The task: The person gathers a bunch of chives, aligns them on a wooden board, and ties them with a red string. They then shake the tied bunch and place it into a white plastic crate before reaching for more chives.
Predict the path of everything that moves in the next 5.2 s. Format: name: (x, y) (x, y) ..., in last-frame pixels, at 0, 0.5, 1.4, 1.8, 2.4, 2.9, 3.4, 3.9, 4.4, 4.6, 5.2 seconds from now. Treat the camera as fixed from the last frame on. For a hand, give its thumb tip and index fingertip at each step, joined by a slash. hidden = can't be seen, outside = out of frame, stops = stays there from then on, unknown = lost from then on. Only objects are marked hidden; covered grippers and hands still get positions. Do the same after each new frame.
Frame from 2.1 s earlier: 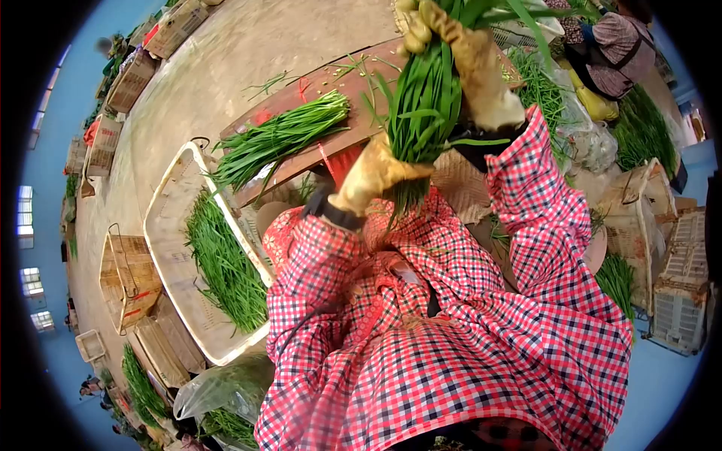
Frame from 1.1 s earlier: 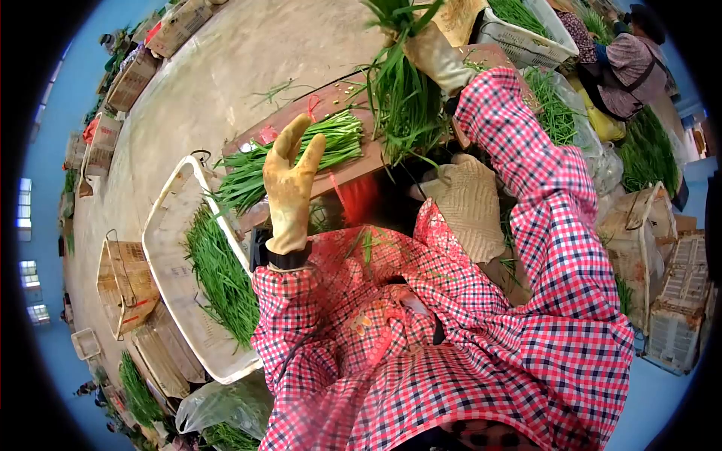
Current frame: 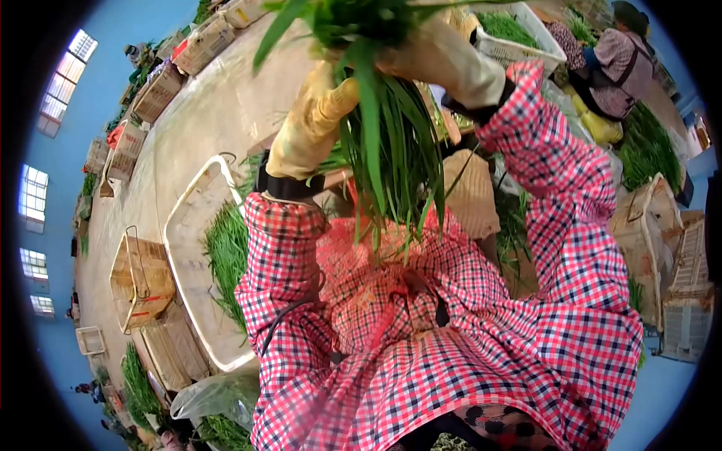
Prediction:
bunch of green chives: (386, 107) (322, 128) (281, 176) (285, 151) (274, 152) (277, 148) (296, 130) (303, 139) (291, 148) (285, 148) (284, 147)
left hand: (358, 101)/(355, 58) (299, 78)/(318, 80) (187, 126)/(202, 131) (191, 131)/(205, 137) (189, 126)/(203, 129) (196, 128)/(208, 128) (207, 117)/(223, 120) (222, 113)/(232, 118) (211, 124)/(218, 133) (202, 128)/(212, 135) (219, 132)/(220, 142)
right hand: (350, 62)/(337, 38) (373, 137)/(348, 85) (408, 225)/(404, 215) (361, 183)/(350, 167) (399, 185)/(390, 161) (388, 198)/(376, 197) (362, 188)/(356, 177) (387, 146)/(383, 126) (467, 165)/(459, 161) (490, 152)/(494, 124) (410, 197)/(401, 174)

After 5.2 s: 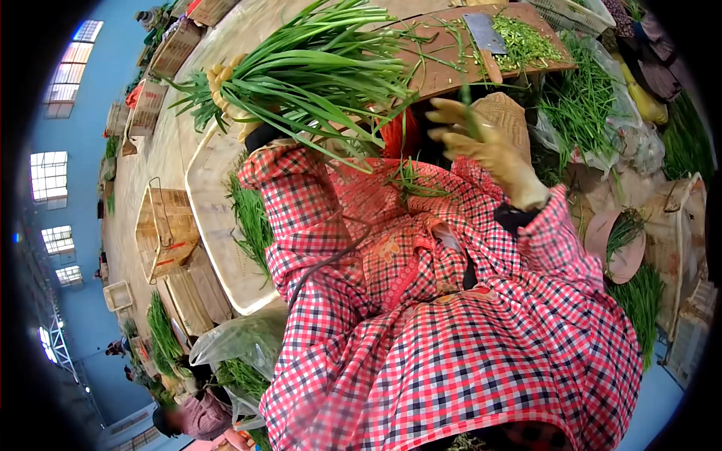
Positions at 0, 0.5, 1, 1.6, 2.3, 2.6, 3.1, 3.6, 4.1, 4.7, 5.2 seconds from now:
bunch of green chives: (299, 77) (337, 69) (324, 66) (318, 70) (316, 73) (315, 69) (322, 66) (323, 97) (314, 94) (307, 90) (309, 96)
left hand: (221, 67)/(223, 78) (238, 55)/(249, 55) (238, 62)/(250, 63) (230, 72)/(246, 68) (235, 73)/(259, 60) (242, 63)/(267, 47) (242, 72)/(261, 61) (241, 66)/(255, 61) (228, 80)/(233, 89) (224, 96)/(230, 105) (227, 100)/(235, 108)
right hand: (450, 135)/(440, 108) (426, 118)/(414, 131) (419, 108)/(427, 72) (405, 94)/(416, 52) (481, 109)/(477, 99) (376, 80)/(358, 62) (498, 71)/(494, 64) (418, 106)/(401, 91) (446, 111)/(429, 102) (405, 160)/(401, 162) (388, 102)/(389, 88)

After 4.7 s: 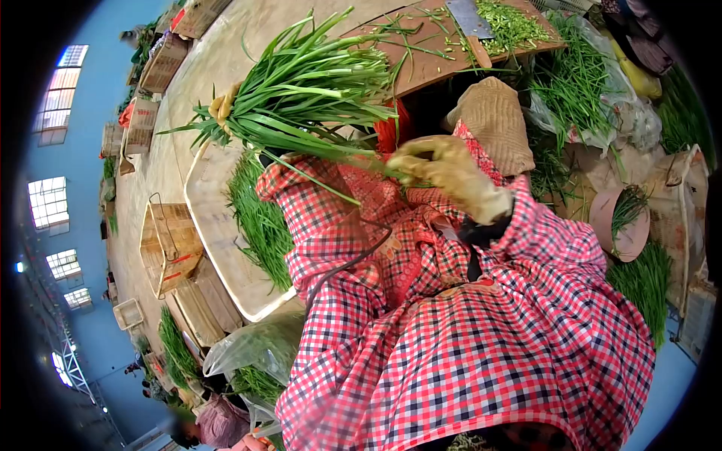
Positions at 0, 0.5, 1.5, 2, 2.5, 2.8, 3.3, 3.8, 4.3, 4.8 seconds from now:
bunch of green chives: (296, 96) (298, 102) (302, 128) (296, 142) (295, 139) (291, 144) (300, 141) (295, 148) stops
left hand: (213, 111)/(220, 119) (216, 114)/(225, 122) (198, 140)/(206, 137) (197, 145)/(204, 141) (198, 146)/(204, 142) (195, 149)/(202, 149) (202, 148)/(205, 146) (202, 155)/(208, 150) (208, 154)/(216, 151) (209, 150)/(215, 150)
right hand: (398, 159)/(394, 161) (375, 103)/(375, 88) (429, 111)/(426, 79) (387, 210)/(366, 200) (384, 156)/(354, 154) (380, 162)/(353, 123) (399, 182)/(382, 168) (374, 151)/(385, 138) (368, 151)/(364, 138) (430, 139)/(424, 115)

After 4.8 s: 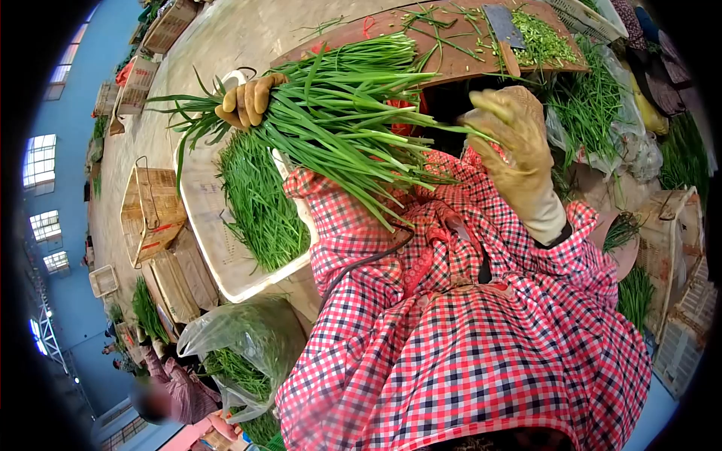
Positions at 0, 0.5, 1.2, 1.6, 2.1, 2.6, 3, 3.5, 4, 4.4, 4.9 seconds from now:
bunch of green chives: (322, 122) (322, 124) (328, 135) (329, 136) (334, 130) (327, 133) (326, 135) (317, 133) (301, 177) (306, 187) (300, 185)
left hand: (217, 110)/(226, 110) (219, 108)/(228, 105) (218, 122)/(230, 122) (221, 122)/(230, 125) (228, 111)/(237, 112) (227, 111)/(245, 122) (225, 114)/(233, 115) (214, 119)/(224, 120) (226, 174)/(230, 165) (228, 188)/(233, 183) (228, 186)/(231, 179)
right hand: (474, 139)/(476, 114) (401, 141)/(380, 125) (427, 128)/(426, 94) (418, 125)/(412, 115) (429, 127)/(422, 107) (447, 108)/(433, 79) (441, 102)/(429, 94) (426, 160)/(418, 126) (368, 214)/(359, 205) (409, 213)/(406, 203) (351, 187)/(335, 164)

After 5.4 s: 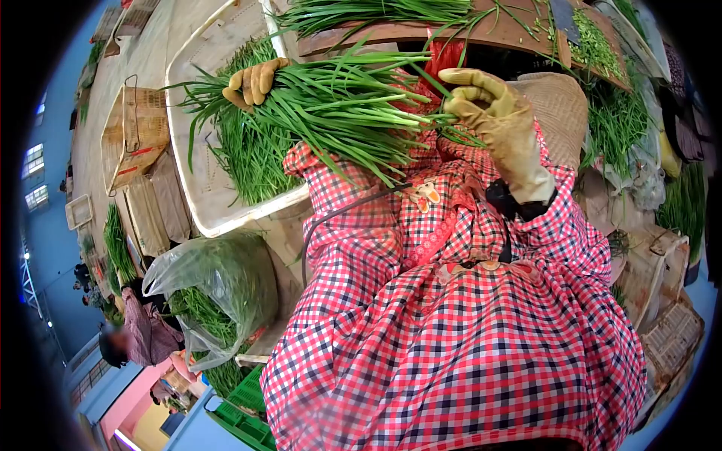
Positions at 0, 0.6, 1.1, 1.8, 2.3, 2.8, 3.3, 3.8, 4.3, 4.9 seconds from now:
bunch of green chives: (322, 104) (326, 98) (323, 89) (317, 83) (317, 86) (319, 82) (329, 66) (337, 59) (338, 63) (358, 69)
left hand: (222, 94)/(229, 93) (216, 77)/(228, 65) (217, 59)/(233, 54) (230, 51)/(240, 45) (255, 50)/(251, 51) (258, 42)/(262, 49) (254, 39)/(261, 43) (243, 38)/(254, 35) (210, 37)/(224, 33) outside
right hand: (451, 99)/(447, 76) (396, 153)/(399, 100) (485, 121)/(485, 117) (395, 88)/(383, 76) (492, 107)/(496, 91) (441, 113)/(433, 111) (426, 127)/(419, 98) (454, 96)/(453, 68) (549, 75)/(550, 52) (481, 113)/(474, 96)

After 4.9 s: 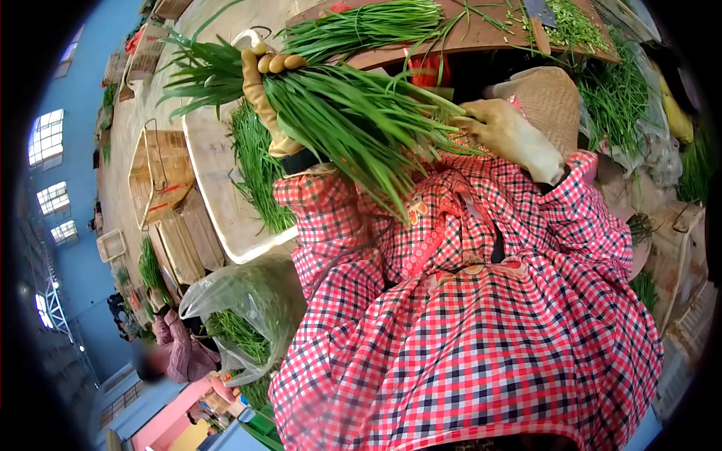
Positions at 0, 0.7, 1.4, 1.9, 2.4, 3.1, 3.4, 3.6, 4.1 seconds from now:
bunch of green chives: (329, 110) (331, 131) (313, 118) (339, 200) (310, 182) (295, 136) (284, 136) (286, 133) (321, 81)
left hand: (239, 57)/(254, 54) (259, 89)/(270, 88) (205, 93)/(220, 92) (208, 214)/(241, 224) (200, 163)/(218, 168) (202, 89)/(214, 91) (192, 101)/(209, 104) (195, 95)/(210, 95) (235, 32)/(249, 29)
right hand: (456, 124)/(449, 108) (421, 138)/(402, 116) (474, 64)/(468, 34) (371, 121)/(338, 116) (412, 227)/(373, 192) (356, 189)/(337, 157) (355, 192)/(327, 164) (346, 191)/(320, 155) (385, 139)/(369, 123)

